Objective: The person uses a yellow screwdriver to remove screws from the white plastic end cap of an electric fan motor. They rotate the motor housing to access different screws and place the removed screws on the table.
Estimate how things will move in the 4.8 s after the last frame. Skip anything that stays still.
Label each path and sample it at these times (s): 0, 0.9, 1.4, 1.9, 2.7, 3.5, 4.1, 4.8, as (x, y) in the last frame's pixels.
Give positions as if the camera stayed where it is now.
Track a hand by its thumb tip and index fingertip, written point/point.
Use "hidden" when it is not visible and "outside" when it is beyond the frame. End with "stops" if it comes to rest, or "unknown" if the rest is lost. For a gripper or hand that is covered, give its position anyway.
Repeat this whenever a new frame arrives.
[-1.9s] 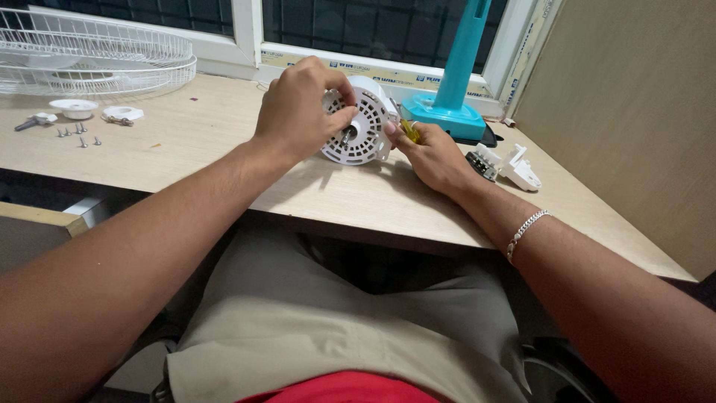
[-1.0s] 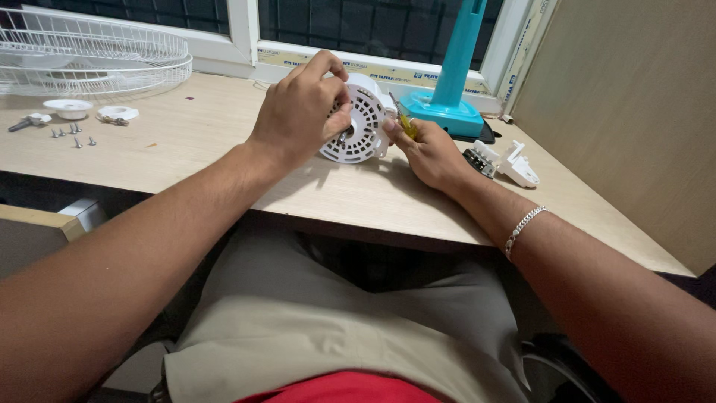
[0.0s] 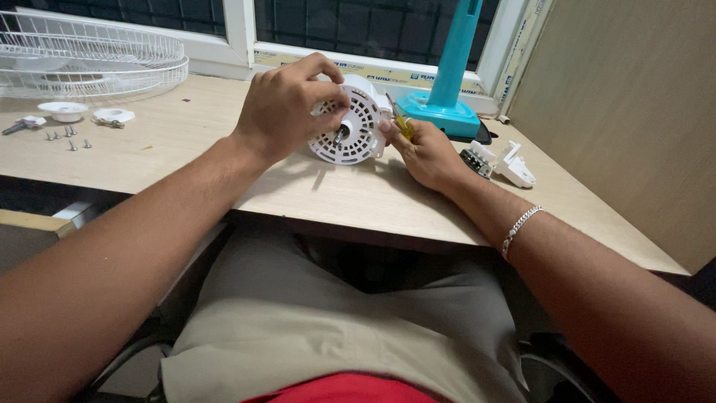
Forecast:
yellow screwdriver: (403, 125) (403, 128) (404, 127) (403, 128) (402, 126) (403, 126) (406, 127) (371, 121)
left hand: (345, 108)/(341, 105) (343, 108)/(338, 103) (340, 110)/(337, 109) (339, 105)/(336, 102) (340, 107)/(335, 104) (316, 106)/(299, 97) (359, 122)/(366, 147) (364, 127)/(377, 151)
right hand: (382, 125)/(382, 149) (381, 124)/(380, 145) (382, 125)/(383, 148) (382, 125)/(382, 148) (380, 124)/(378, 145) (380, 125)/(380, 146) (383, 124)/(399, 130) (376, 131)/(373, 109)

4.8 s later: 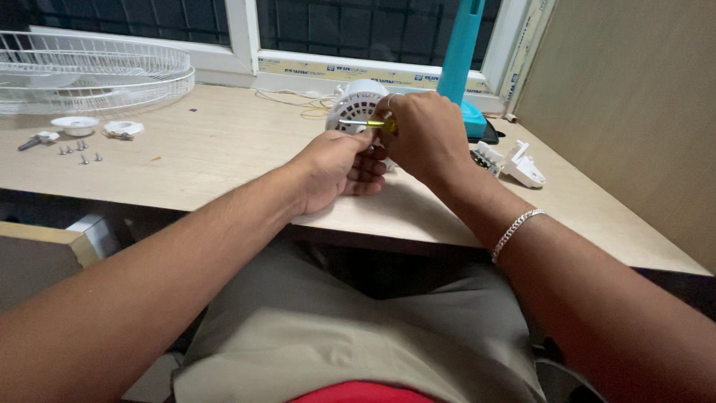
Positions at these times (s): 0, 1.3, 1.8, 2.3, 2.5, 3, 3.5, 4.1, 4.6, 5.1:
white fan motor housing: (358, 114) (379, 122) (367, 114) (354, 126) (352, 127) (351, 128) (361, 133) (362, 139) (357, 141) (364, 145)
yellow screwdriver: (378, 124) (453, 84) (451, 55) (453, 32) (450, 28) (454, 19) (448, 27) (439, 37) stops
small metal screw: hidden hidden hidden hidden hidden (405, 66) (398, 74) (392, 88) (391, 90) hidden
left hand: (371, 130)/(385, 154) (385, 150)/(382, 134) (353, 11)/(354, 41) (365, 10)/(371, 36) (359, 11)/(369, 32) outside/(361, 44) (358, 9)/(376, 42) outside/(384, 46) outside/(383, 50) (388, 9)/(392, 44)
right hand: (384, 134)/(380, 113) (431, 87)/(430, 98) (427, 66)/(416, 78) (422, 52)/(419, 69) (418, 55)/(417, 74) (414, 48)/(421, 70) (410, 58)/(413, 83) (398, 80)/(401, 95) (401, 80)/(400, 98) (402, 96)/(432, 117)

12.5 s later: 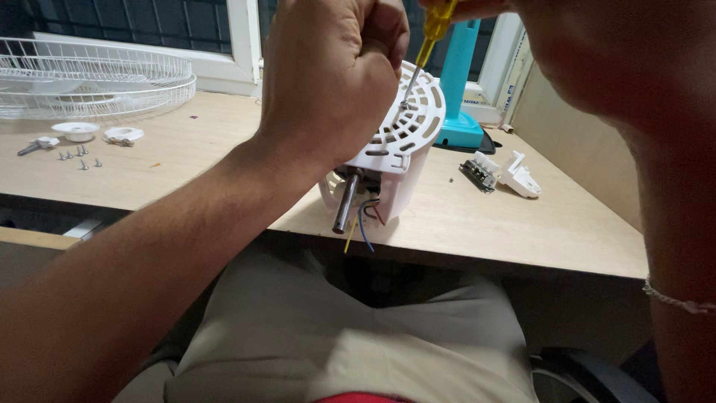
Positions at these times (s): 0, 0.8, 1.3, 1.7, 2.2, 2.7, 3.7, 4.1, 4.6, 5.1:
yellow screwdriver: hidden hidden (433, 39) (435, 38) (438, 61) (440, 80) (509, 120) (512, 121) stops
small metal screw: hidden hidden (408, 108) (411, 108) (405, 107) hidden hidden hidden hidden (414, 74)
left hand: (374, 35)/(399, 60) (363, 43)/(398, 61) (374, 37)/(399, 63) (370, 38)/(399, 59) (367, 31)/(390, 66) (369, 22)/(387, 53) (391, 29)/(395, 58) (419, 22)/(403, 67) (402, 21)/(407, 53) (396, 31)/(395, 69)

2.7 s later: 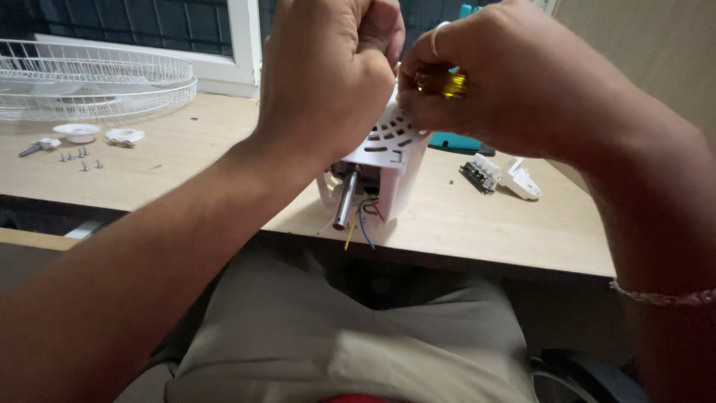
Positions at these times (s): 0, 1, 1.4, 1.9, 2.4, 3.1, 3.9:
white fan motor housing: (377, 154) (378, 150) (382, 156) (383, 160) (384, 158) (374, 159) (392, 160)
yellow screwdriver: (444, 83) (513, 124) (516, 124) (517, 132) (519, 128) (510, 135) (535, 136)
left hand: (373, 24)/(391, 56) (395, 31)/(399, 60) (424, 25)/(407, 69) (406, 24)/(411, 56) (400, 34)/(399, 72) (395, 34)/(397, 68) (404, 38)/(397, 79)
right hand: (404, 106)/(414, 77) (426, 58)/(436, 89) (434, 62)/(440, 98) (431, 60)/(433, 99) (435, 56)/(425, 95) (425, 70)/(416, 106) (431, 91)/(441, 126)

